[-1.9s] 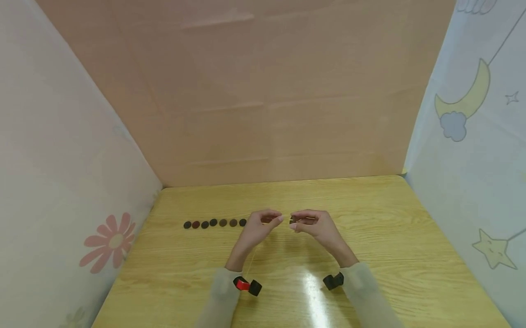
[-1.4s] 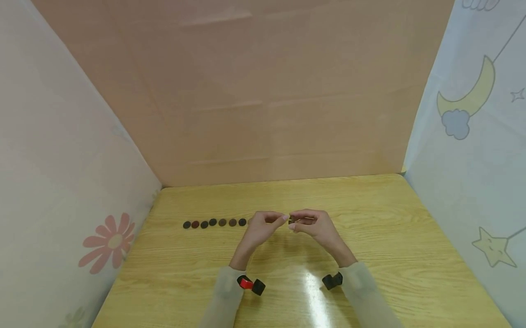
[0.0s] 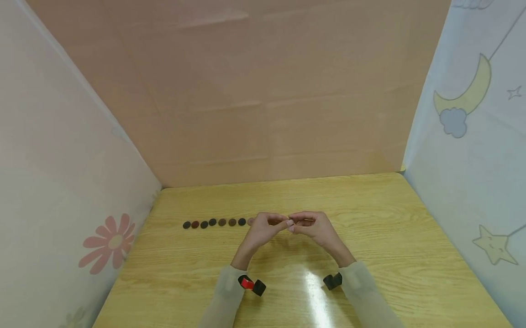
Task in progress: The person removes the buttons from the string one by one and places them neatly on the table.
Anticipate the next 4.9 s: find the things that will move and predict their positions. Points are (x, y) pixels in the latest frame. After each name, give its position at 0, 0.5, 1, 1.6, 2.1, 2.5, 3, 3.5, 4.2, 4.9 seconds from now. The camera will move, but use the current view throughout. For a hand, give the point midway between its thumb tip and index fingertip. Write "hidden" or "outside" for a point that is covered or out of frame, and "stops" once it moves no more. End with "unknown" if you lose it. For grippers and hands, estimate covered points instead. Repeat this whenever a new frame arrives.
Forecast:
brown button: hidden hidden (285, 219) (276, 219) (267, 219) (258, 220) (247, 218) (236, 216) (218, 218) (199, 218)
left hand: (296, 224) (294, 223) (289, 222) (280, 220) (271, 222) (262, 224) (250, 222) (239, 219) (220, 221) (201, 219)
right hand: (294, 226) (293, 225) (294, 224) (297, 222) (300, 222) (302, 222) (305, 221) (307, 221) stops

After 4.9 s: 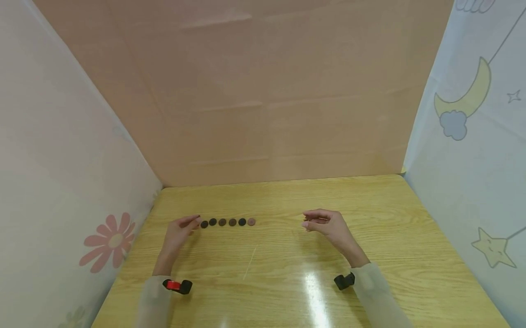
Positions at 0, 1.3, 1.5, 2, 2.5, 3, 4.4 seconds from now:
brown button: (199, 218) (178, 223) stops
left hand: (201, 219) (180, 224) (180, 225) (180, 224) (180, 225) (175, 218) (222, 211)

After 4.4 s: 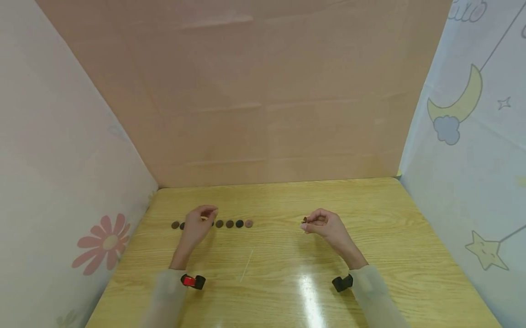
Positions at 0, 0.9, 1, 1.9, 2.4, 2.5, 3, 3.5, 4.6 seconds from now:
dark reddish-brown button: (305, 220) (298, 221) (297, 221) hidden hidden hidden (285, 225) (278, 225) (257, 224)
left hand: (219, 213) (279, 216) (285, 217) (298, 224) (297, 223) (297, 224) (291, 222) (284, 221) (262, 222)
right hand: (310, 227) (302, 230) (301, 230) (297, 231) (297, 230) (297, 229) (299, 229) (299, 228) (303, 231)

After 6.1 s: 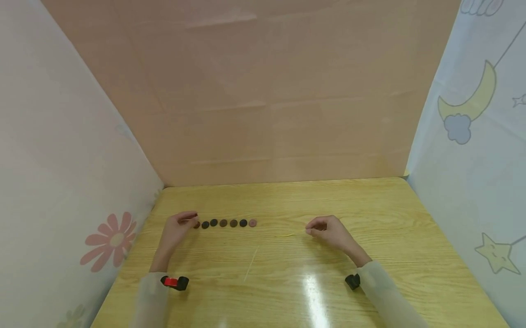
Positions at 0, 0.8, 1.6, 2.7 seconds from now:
dark reddish-brown button: (196, 219) (176, 220) (171, 223) (172, 224)
left hand: (199, 217) (177, 220) (172, 224) (175, 225)

